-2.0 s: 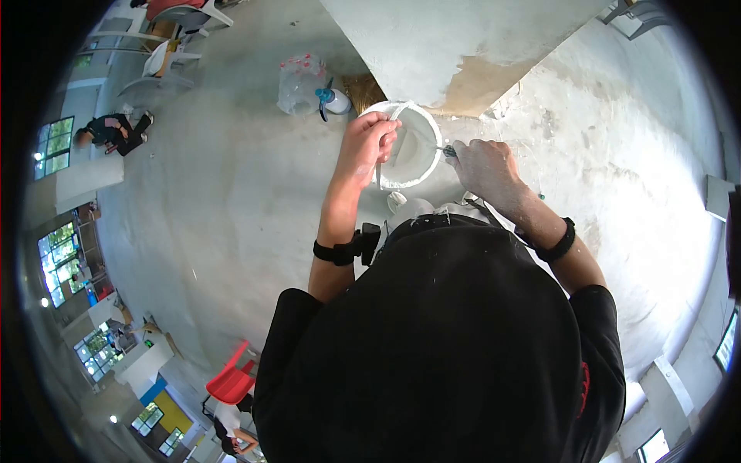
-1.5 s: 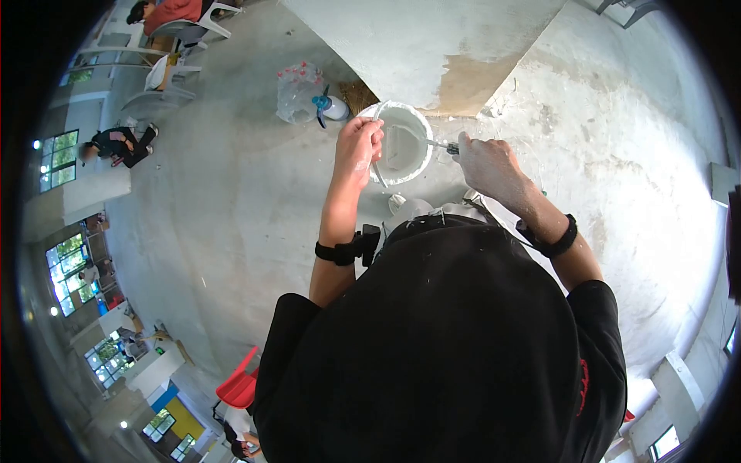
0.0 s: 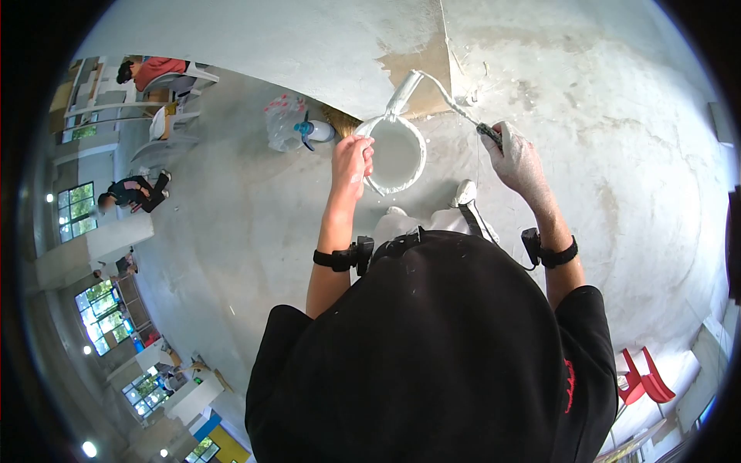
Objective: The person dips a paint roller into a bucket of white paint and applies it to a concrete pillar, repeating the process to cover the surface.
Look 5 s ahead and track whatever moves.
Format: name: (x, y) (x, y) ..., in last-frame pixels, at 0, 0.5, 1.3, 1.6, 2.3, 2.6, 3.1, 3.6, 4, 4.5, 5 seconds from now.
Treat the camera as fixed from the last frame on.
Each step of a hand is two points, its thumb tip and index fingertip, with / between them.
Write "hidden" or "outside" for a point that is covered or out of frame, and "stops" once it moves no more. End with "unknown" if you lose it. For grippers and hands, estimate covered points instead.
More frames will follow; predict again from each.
white paint bucket: (391, 155) (347, 189) (307, 240) (317, 233) (330, 217) (331, 217) (338, 218) (339, 218) (340, 222) stops
paint roller with dark handle: (449, 101) (444, 83) (443, 71) (434, 86) (427, 59) (425, 61) (426, 76) (410, 55) (414, 84) (399, 56) (407, 73)
left hand: (368, 140)/(370, 144) (330, 177)/(330, 182) (284, 241)/(284, 246) (291, 238)/(292, 242) (305, 219)/(306, 223) (307, 220)/(308, 224) (312, 219)/(312, 222) (314, 221)/(314, 224) (316, 224)/(318, 227) stops
right hand: (487, 140)/(496, 136) (448, 108)/(458, 119) (446, 98)/(452, 106) (439, 104)/(440, 119) (433, 85)/(435, 101) (431, 87)/(430, 103) (431, 98)/(432, 113) (417, 88)/(419, 101) (416, 98)/(416, 112) (405, 73)/(402, 88) (399, 82)/(400, 84)

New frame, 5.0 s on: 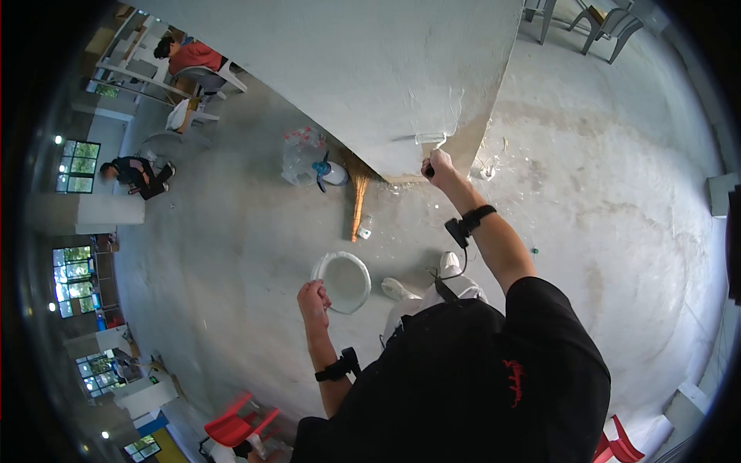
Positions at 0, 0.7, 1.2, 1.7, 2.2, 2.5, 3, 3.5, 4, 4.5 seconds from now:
paint roller with dark handle: (440, 146) (433, 125) (449, 150) (481, 118) (465, 147) (481, 133) (486, 140) (499, 126) (496, 142) (533, 100)
left hand: (320, 282)/(321, 284) (319, 280)/(321, 283) (322, 278)/(323, 282) (322, 276)/(324, 278) (322, 278)/(323, 280) (323, 276)/(325, 279) (325, 275)/(325, 278) (326, 275)/(327, 277) (328, 274)/(328, 277) (331, 270)/(332, 274)
right hand: (430, 153)/(431, 155) (428, 136)/(425, 146) (445, 156)/(444, 159) (491, 137)/(482, 147) (462, 146)/(465, 148) (484, 141)/(477, 148) (489, 142)/(479, 146) (514, 139)/(497, 142) (499, 138)/(500, 141) (554, 120)/(541, 123)

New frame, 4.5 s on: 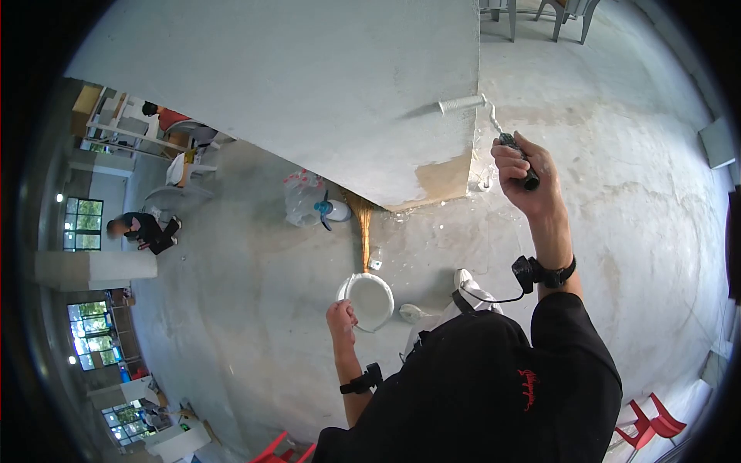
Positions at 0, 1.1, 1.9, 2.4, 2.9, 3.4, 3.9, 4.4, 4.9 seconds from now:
paint roller with dark handle: (494, 122) (470, 173) (448, 127) (454, 155) (447, 110) (460, 166) (397, 103) (441, 168) (421, 100)
right hand: (517, 134)/(505, 141) (473, 180)/(463, 191) (452, 157)/(446, 168) (462, 179)/(459, 196) (457, 138)/(452, 156) (466, 193)/(466, 200) (414, 140)/(415, 153) (449, 195)/(446, 206) (429, 138)/(424, 157)

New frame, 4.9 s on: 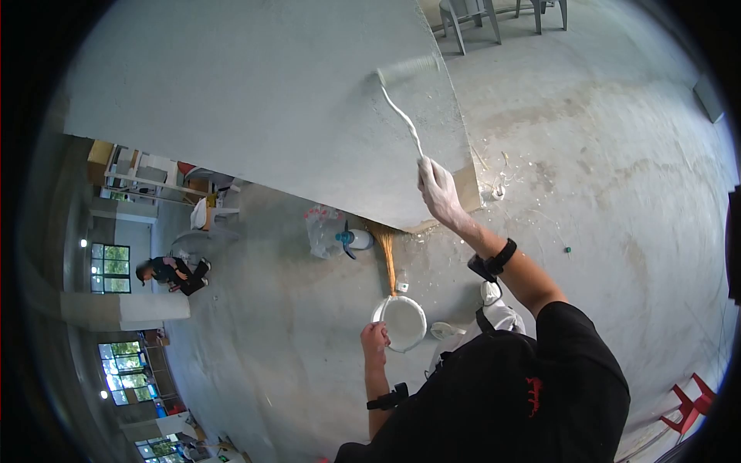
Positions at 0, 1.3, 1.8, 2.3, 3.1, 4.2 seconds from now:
white paint bucket: (401, 323) (400, 326) (406, 322) (406, 323) (401, 330) (423, 299)
paint roller with dark handle: (411, 125) (437, 121) (465, 180) (433, 145) (465, 215) (457, 195)
left hand: (383, 323)/(384, 325) (385, 326)/(385, 327) (388, 323)/(389, 324) (389, 323)/(390, 325) (396, 331)/(398, 336) (421, 305)/(424, 310)
right hand: (424, 160)/(424, 178) (449, 151)/(447, 173) (477, 203)/(478, 213) (454, 173)/(459, 184) (470, 221)/(475, 238) (468, 212)/(465, 228)

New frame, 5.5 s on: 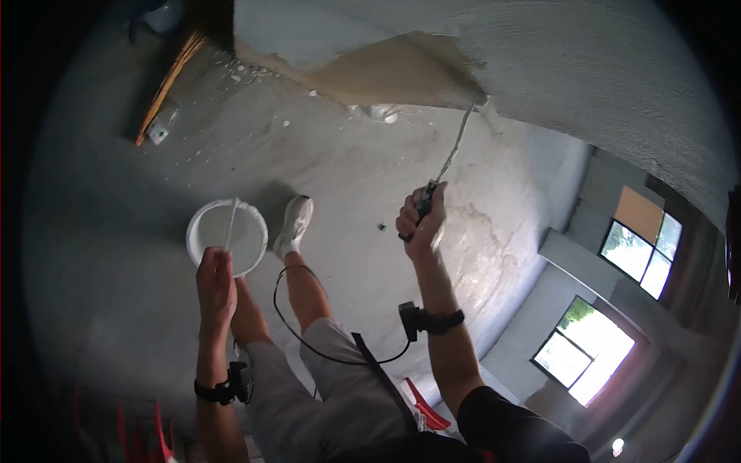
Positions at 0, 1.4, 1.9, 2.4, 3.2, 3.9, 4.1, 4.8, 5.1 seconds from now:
white paint bucket: (227, 237) (210, 243) (192, 244) (194, 245) (210, 244) (208, 244) (207, 245) (188, 245) (183, 247)
paint roller with dark handle: (455, 148) (251, 265) (242, 271) (261, 246) (411, 99) (451, 116) (440, 114) (446, 117) (466, 111)
left hand: (226, 252)/(228, 257) (228, 258)/(230, 259) (197, 251)/(201, 254) (195, 251)/(200, 254) (205, 257)/(212, 262) (204, 257)/(208, 262) (203, 258)/(208, 263) (180, 259)/(186, 262) (174, 262)/(180, 263)
right hand: (448, 184)/(419, 202) (266, 270)/(283, 268) (277, 285)/(304, 289) (300, 269)/(323, 279) (395, 141)/(360, 162) (435, 160)/(393, 179) (427, 159)/(388, 181) (437, 162)/(395, 181) (444, 156)/(401, 174)

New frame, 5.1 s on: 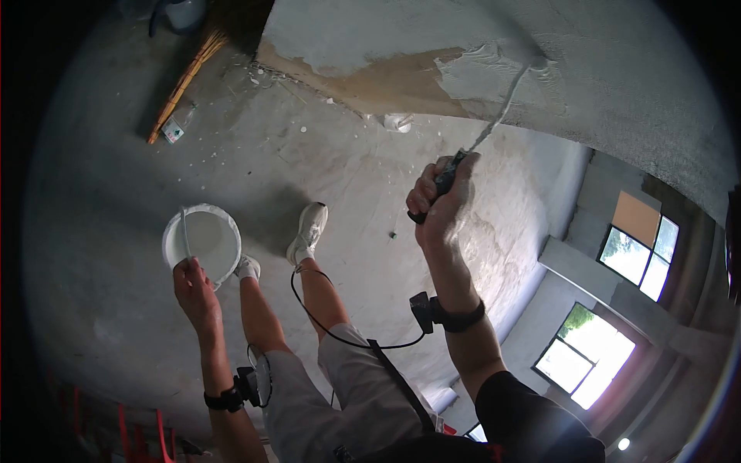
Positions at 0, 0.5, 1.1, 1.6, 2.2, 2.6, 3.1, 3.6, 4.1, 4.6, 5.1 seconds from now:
paint roller with dark handle: (500, 117) (382, 104) (506, 107) (367, 98) (418, 96) (396, 94) (521, 118) (394, 114) (522, 135) (420, 132) (467, 141)
right hand: (480, 157)/(440, 173) (377, 131)/(353, 152) (479, 147)/(436, 158) (367, 123)/(343, 147) (417, 135)/(386, 159) (393, 128)/(363, 149) (508, 158)/(460, 168) (391, 144)/(370, 166) (503, 173)/(464, 183) (420, 155)/(396, 174) (461, 171)/(431, 186)

